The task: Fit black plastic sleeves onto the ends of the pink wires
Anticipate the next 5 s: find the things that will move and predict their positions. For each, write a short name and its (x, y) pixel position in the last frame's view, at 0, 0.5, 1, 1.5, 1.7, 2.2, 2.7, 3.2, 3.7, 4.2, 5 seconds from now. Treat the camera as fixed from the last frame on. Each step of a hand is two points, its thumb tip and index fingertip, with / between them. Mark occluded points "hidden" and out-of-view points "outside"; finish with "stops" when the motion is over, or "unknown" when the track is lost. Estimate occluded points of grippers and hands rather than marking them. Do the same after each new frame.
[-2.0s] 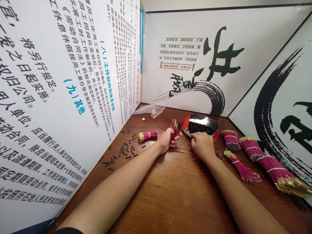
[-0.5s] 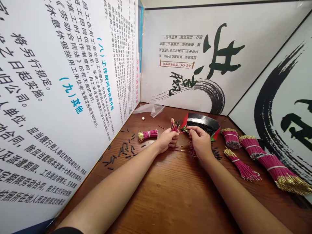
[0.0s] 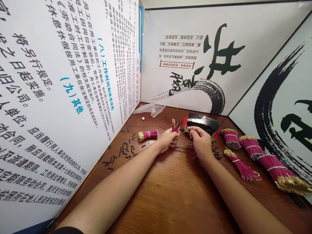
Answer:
right hand: (191, 130)/(186, 129) (191, 130)/(188, 129) (190, 131)/(186, 130) (187, 130)/(188, 128) (184, 130)/(186, 128) (181, 131)/(184, 127) (184, 130)/(186, 125) (195, 136)/(190, 135) (193, 137)/(190, 137) (193, 138)/(191, 138) (193, 137)/(190, 135)

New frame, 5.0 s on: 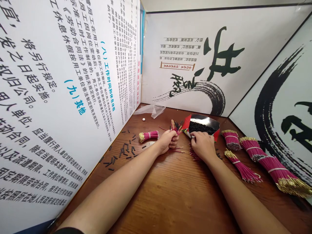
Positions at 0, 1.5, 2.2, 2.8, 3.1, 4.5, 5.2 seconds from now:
left hand: (178, 136)/(173, 136) (180, 136)/(174, 135) (183, 139)/(178, 137) (183, 140)/(179, 137) (183, 140)/(179, 137) (185, 137)/(180, 136) (184, 138)/(181, 136)
right hand: (194, 138)/(190, 136) (195, 132)/(191, 129) (191, 129)/(189, 127) (191, 128)/(189, 127) (191, 128)/(188, 127) (184, 131)/(187, 130) (187, 129)/(190, 128)

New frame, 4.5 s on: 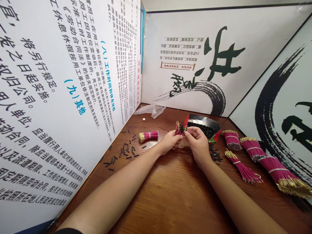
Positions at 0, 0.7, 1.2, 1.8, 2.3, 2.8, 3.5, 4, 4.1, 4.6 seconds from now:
right hand: (185, 131)/(187, 130) (188, 129)/(190, 128) (198, 134)/(194, 131) (191, 136)/(191, 133) (194, 133)/(193, 130) (194, 131)/(192, 132) (196, 133)/(192, 133) (195, 132)/(191, 133) (194, 132)/(190, 132) (189, 131)/(189, 128)

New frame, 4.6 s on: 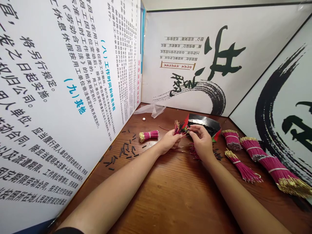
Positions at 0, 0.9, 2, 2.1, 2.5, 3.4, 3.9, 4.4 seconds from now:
right hand: (189, 131)/(189, 127) (193, 130)/(191, 126) (194, 139)/(189, 133) (194, 139)/(189, 133) (195, 138)/(191, 133) (196, 136)/(192, 131) (195, 131)/(193, 131) (193, 131)/(190, 131)

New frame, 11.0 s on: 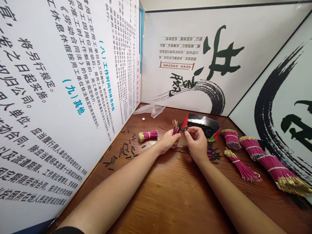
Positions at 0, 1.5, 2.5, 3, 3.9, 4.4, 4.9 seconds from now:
right hand: (185, 131)/(188, 130) (194, 137)/(191, 137) (193, 134)/(189, 132) (193, 135)/(191, 133) (187, 137)/(188, 133) (192, 133)/(192, 129) (193, 129)/(190, 129)

